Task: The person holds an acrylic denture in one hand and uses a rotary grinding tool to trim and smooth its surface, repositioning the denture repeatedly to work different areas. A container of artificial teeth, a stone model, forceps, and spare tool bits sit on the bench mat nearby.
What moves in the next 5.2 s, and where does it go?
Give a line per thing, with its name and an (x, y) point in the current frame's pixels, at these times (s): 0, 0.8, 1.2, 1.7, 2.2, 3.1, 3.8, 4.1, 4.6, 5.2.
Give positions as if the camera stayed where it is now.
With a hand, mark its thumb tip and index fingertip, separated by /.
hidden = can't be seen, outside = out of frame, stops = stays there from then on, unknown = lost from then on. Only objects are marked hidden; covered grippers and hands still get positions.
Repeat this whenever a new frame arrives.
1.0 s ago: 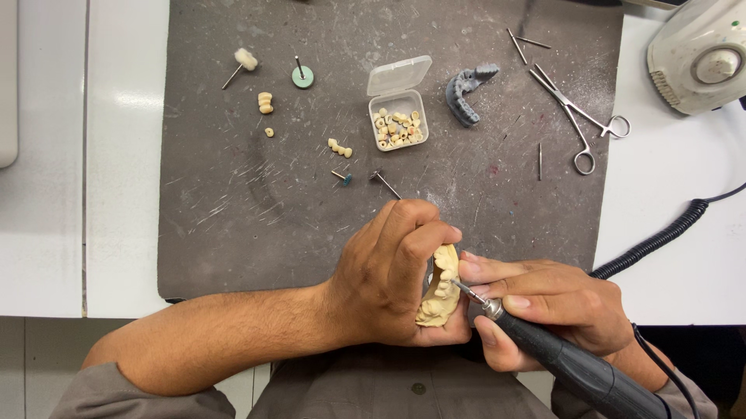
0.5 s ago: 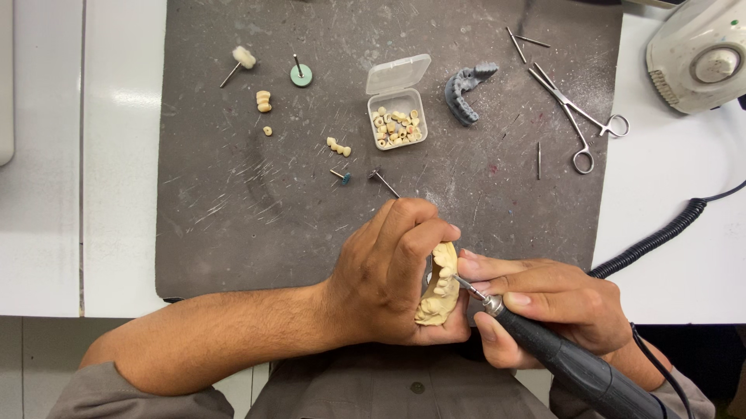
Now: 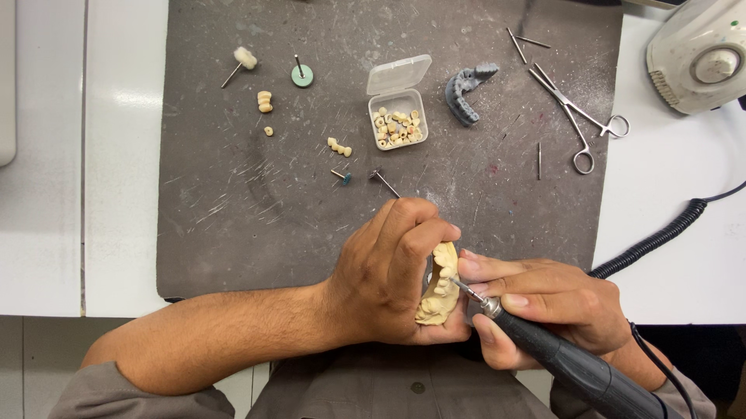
cream-colored denture arch: (441, 286) (439, 285) (440, 284) (439, 285) (440, 285) (431, 350) (438, 300) (440, 308) (431, 325) (426, 325)
dark gray rotary grinding handpiece: (565, 358) (563, 357) (563, 356) (562, 358) (563, 356) (589, 365) (566, 359) (575, 365) (594, 373) (591, 374)
left hand: (475, 303)/(449, 230) (474, 303)/(447, 232) (475, 303)/(447, 232) (476, 305)/(449, 232) (472, 306)/(448, 231) (441, 371)/(469, 302) (455, 319)/(459, 248) (450, 327)/(469, 241) (434, 349)/(492, 259) (412, 357)/(497, 262)
right hand: (479, 314)/(517, 292) (478, 314)/(515, 292) (478, 313)/(514, 290) (479, 313)/(515, 290) (479, 311)/(516, 287) (530, 328)/(577, 299) (484, 325)/(524, 300) (493, 327)/(537, 306) (498, 352)/(534, 325) (496, 353)/(535, 329)

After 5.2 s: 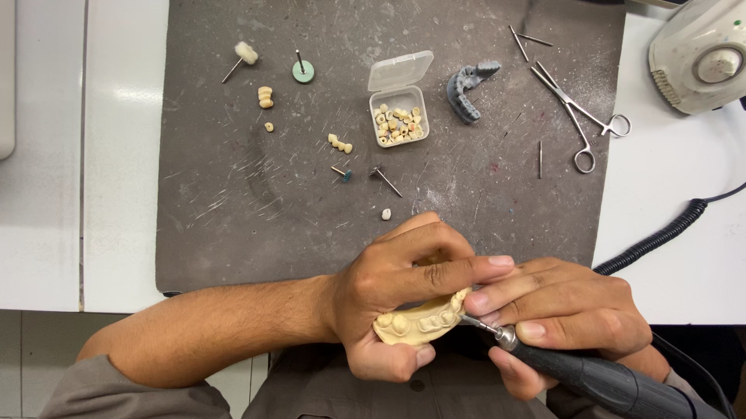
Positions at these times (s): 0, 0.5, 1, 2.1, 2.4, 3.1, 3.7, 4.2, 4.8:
cream-colored denture arch: (425, 322) (422, 318) (422, 317) (419, 319) (420, 317) (420, 315) (416, 311) (424, 254) (426, 224)
dark gray rotary grinding handpiece: (590, 372) (588, 369) (589, 369) (585, 371) (585, 369) (584, 370) (580, 369) (609, 309) (567, 292)
left hand: (411, 354)/(497, 260) (407, 351)/(493, 259) (408, 348)/(490, 260) (407, 350)/(492, 262) (407, 350)/(488, 261) (407, 345)/(490, 259) (408, 340)/(488, 252) (427, 273)/(456, 201) (442, 246)/(451, 182)
right hand: (495, 351)/(534, 327) (490, 342)/(528, 320) (487, 341)/(525, 317) (489, 344)/(523, 321) (488, 343)/(521, 321) (485, 344)/(521, 319) (485, 338)/(518, 315) (543, 248)/(574, 230) (476, 245)/(503, 224)

